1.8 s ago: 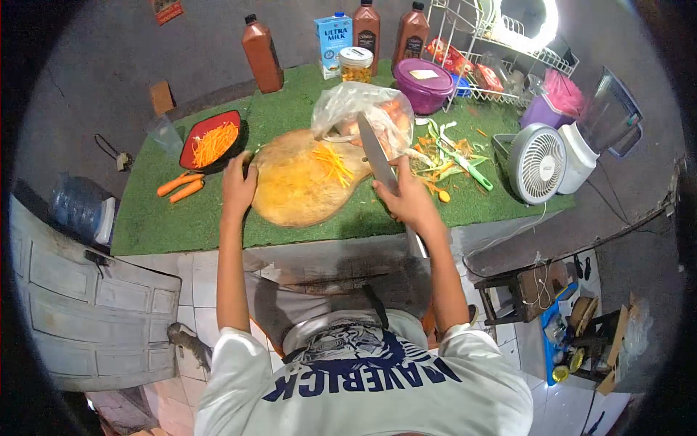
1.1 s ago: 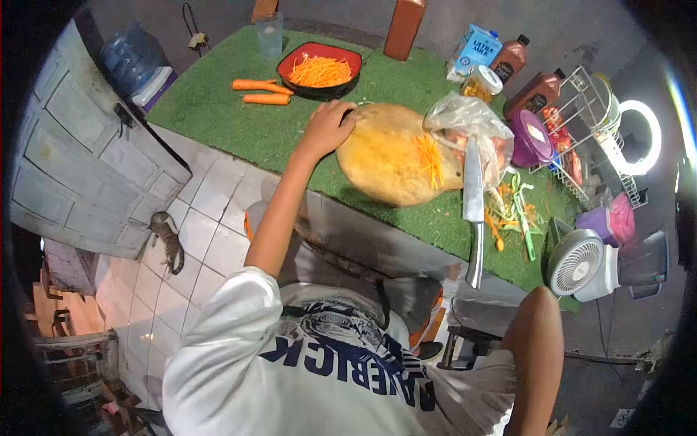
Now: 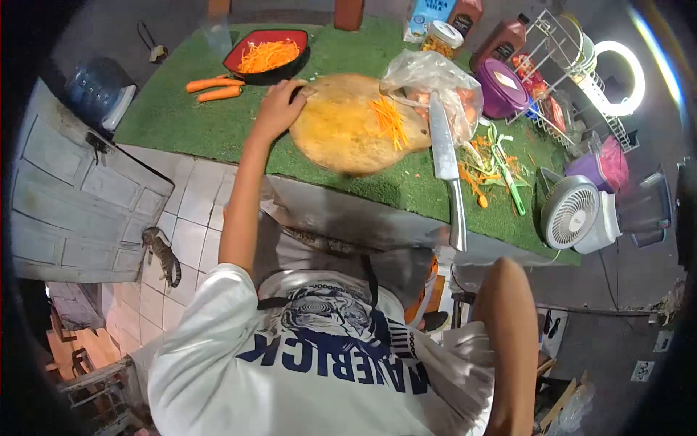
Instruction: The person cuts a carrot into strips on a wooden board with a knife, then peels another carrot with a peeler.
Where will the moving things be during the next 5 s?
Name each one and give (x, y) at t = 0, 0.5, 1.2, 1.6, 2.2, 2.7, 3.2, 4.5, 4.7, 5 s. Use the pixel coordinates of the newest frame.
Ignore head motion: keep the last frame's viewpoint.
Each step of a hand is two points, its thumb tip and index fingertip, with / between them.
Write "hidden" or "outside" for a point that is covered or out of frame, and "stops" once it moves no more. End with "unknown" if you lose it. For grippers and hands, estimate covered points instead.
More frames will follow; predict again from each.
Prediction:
large steel kitchen knife: (448, 169) (442, 155) (325, 89) (351, 125) (330, 136) (326, 133) (349, 77) (292, 86) (327, 114) (339, 130)
thick carrot: (220, 94) (220, 94) (219, 91) (267, 111) (297, 117) (299, 122) (276, 108) (266, 141) (279, 135) (306, 132)
left hand: (304, 93)/(303, 81) (274, 89)/(274, 76) (203, 106)/(197, 101) (272, 113)/(271, 101) (291, 110)/(291, 105) (292, 115)/(291, 105) (261, 98)/(262, 89) (235, 155)/(260, 132) (279, 142)/(272, 120) (303, 140)/(298, 121)
right hand: (544, 340)/(546, 320) (450, 200)/(463, 192) (316, 112)/(327, 104) (343, 163)/(365, 143) (334, 174)/(344, 148) (325, 159)/(331, 134) (341, 94)/(352, 67) (291, 106)/(302, 81) (334, 137)/(345, 101) (356, 170)/(358, 131)

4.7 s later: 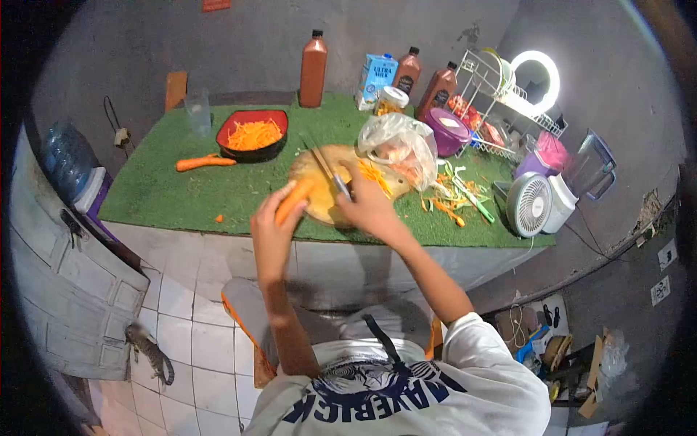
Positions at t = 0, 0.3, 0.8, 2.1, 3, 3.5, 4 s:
large steel kitchen knife: (332, 177) (351, 186) (336, 191) (317, 155) (299, 170) stops
thick carrot: (293, 201) (310, 197) (308, 199) (260, 192) (291, 207) (419, 216) (464, 180)
green vegetable peeler: (476, 203) (476, 203) (476, 203) (476, 203) (476, 203) (479, 205) (496, 199)
left hand: (303, 202)/(292, 185) (314, 202)/(306, 187) (317, 198)/(301, 171) (258, 198)/(243, 183) (283, 206)/(315, 194) (414, 215)/(431, 223) (462, 182)/(466, 191)
right hand: (343, 194)/(345, 164) (371, 213)/(364, 185) (359, 222)/(351, 192) (329, 176)/(331, 162) (372, 200)/(372, 174) (478, 208)/(483, 198) (491, 205)/(499, 199)

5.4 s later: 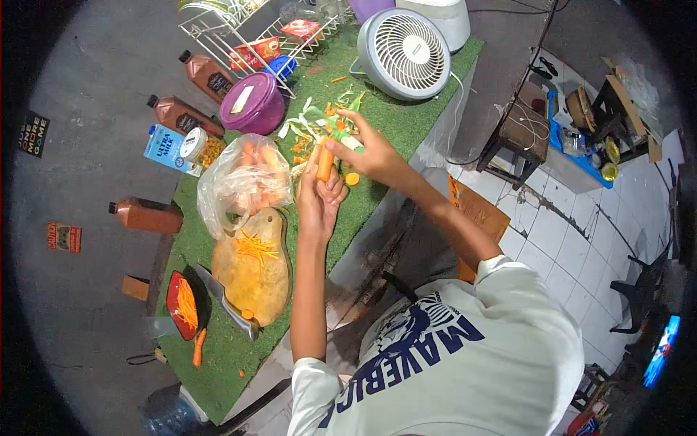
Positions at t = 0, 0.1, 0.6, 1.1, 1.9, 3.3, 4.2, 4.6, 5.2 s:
thick carrot: (326, 160) (330, 155) (318, 167) (303, 166) (304, 165) (299, 164) (308, 157) stops
green vegetable peeler: (342, 135) (341, 123) (327, 137) (311, 171) (332, 123) (340, 114) (316, 163) stops
left hand: (312, 162)/(322, 142) (317, 163)/(329, 141) (308, 161)/(328, 168) (290, 172)/(305, 189) (295, 170)/(307, 176) (290, 179)/(298, 183) (303, 173)/(313, 181) (304, 172)/(312, 184) (308, 174)/(315, 174)
right hand: (329, 147)/(336, 127) (323, 139)/(331, 124) (322, 151)/(330, 134) (330, 182)/(338, 174) (347, 133)/(352, 124) (343, 128)/(350, 120) (331, 172)/(337, 161) stops

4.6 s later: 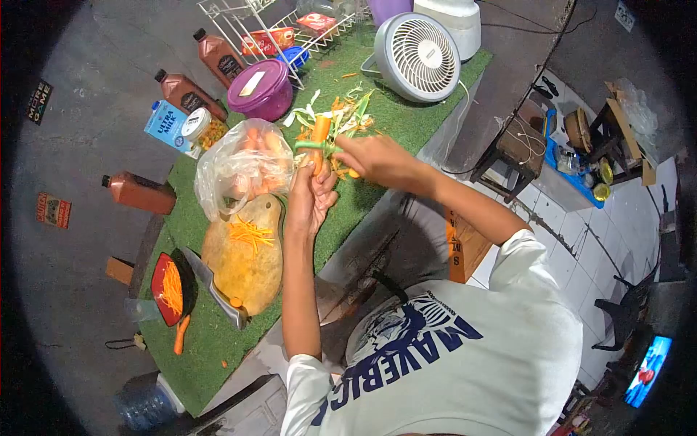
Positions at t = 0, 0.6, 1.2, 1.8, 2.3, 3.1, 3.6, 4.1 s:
thick carrot: (318, 143) (316, 142) (315, 138) (308, 139) (309, 136) (307, 135) (298, 138) (304, 136)
green vegetable peeler: (322, 146) (320, 149) (314, 153) (313, 144) (326, 144) (311, 155) (336, 108) (306, 154)
left hand: (311, 159)/(318, 172) (314, 162)/(320, 162) (312, 160)/(314, 167) (303, 155)/(307, 162) (306, 154)/(307, 159) (307, 160)/(310, 165) (295, 160)/(303, 153) (296, 158)/(305, 157)
right hand: (337, 158)/(346, 148) (336, 160)/(341, 150) (332, 165)/(336, 150) (326, 155)/(330, 140) (339, 154)/(349, 142) (329, 164)/(326, 146) (349, 119)/(353, 108) (320, 163)/(324, 148)

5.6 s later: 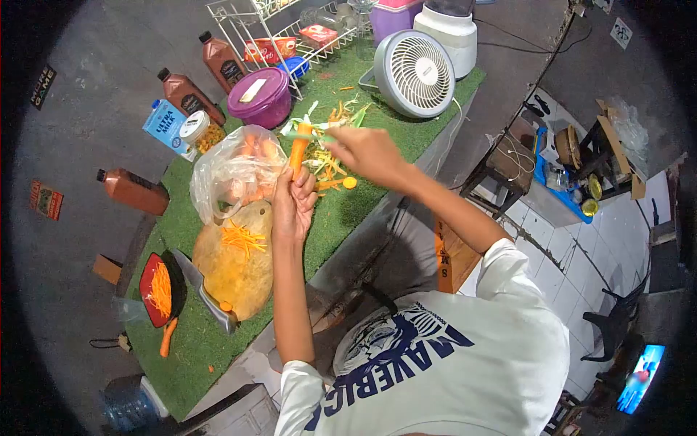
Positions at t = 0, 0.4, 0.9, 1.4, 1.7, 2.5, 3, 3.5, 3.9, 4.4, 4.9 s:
thick carrot: (298, 150) (299, 149) (305, 147) (301, 147) (302, 148) (302, 151) (299, 152) (303, 147) (314, 147) (305, 149) (302, 147)
green vegetable peeler: (316, 134) (332, 112) (313, 152) (323, 127) (322, 134) (315, 138) (310, 138) (341, 112) (329, 114) (317, 140) (312, 145)
left hand: (290, 167)/(297, 176) (290, 168)/(299, 171) (300, 169)/(307, 162) (302, 164)/(308, 154) (304, 165)/(311, 157) (304, 163)/(305, 151) (300, 164)/(303, 152) (305, 165)/(301, 149) (309, 165)/(319, 158) (297, 163)/(315, 162) (293, 164)/(305, 166)
right hand: (328, 145)/(333, 134) (341, 124)/(345, 112) (327, 163)/(327, 146) (338, 137)/(342, 125) (336, 141)/(341, 131) (326, 146)/(334, 137) (321, 146)/(326, 135) (344, 127)/(354, 120) (317, 127)/(324, 136) (328, 154)/(334, 147) (326, 157)/(337, 151)

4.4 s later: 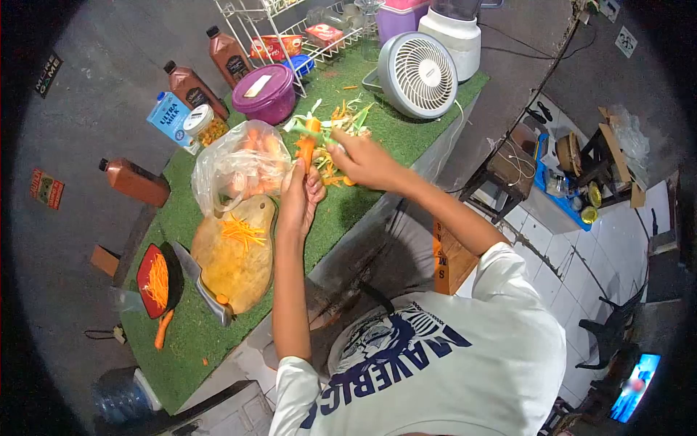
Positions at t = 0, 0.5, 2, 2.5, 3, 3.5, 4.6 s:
thick carrot: (307, 145) (304, 143) (308, 147) (311, 145) (322, 143) (312, 145) (308, 147)
green vegetable peeler: (319, 136) (314, 141) (319, 151) (357, 102) (336, 111) (326, 138) (332, 124)
left hand: (299, 158)/(317, 158) (295, 159)/(307, 161) (306, 162)/(312, 156) (310, 161)/(309, 147) (321, 165)/(327, 157) (304, 161)/(320, 167) (299, 159)/(310, 151)
right hand: (330, 150)/(336, 144) (328, 154)/(339, 147) (331, 162)/(338, 151) (363, 116)/(369, 106) (326, 127)/(330, 134) (334, 157)/(343, 152) (342, 140)/(350, 132)

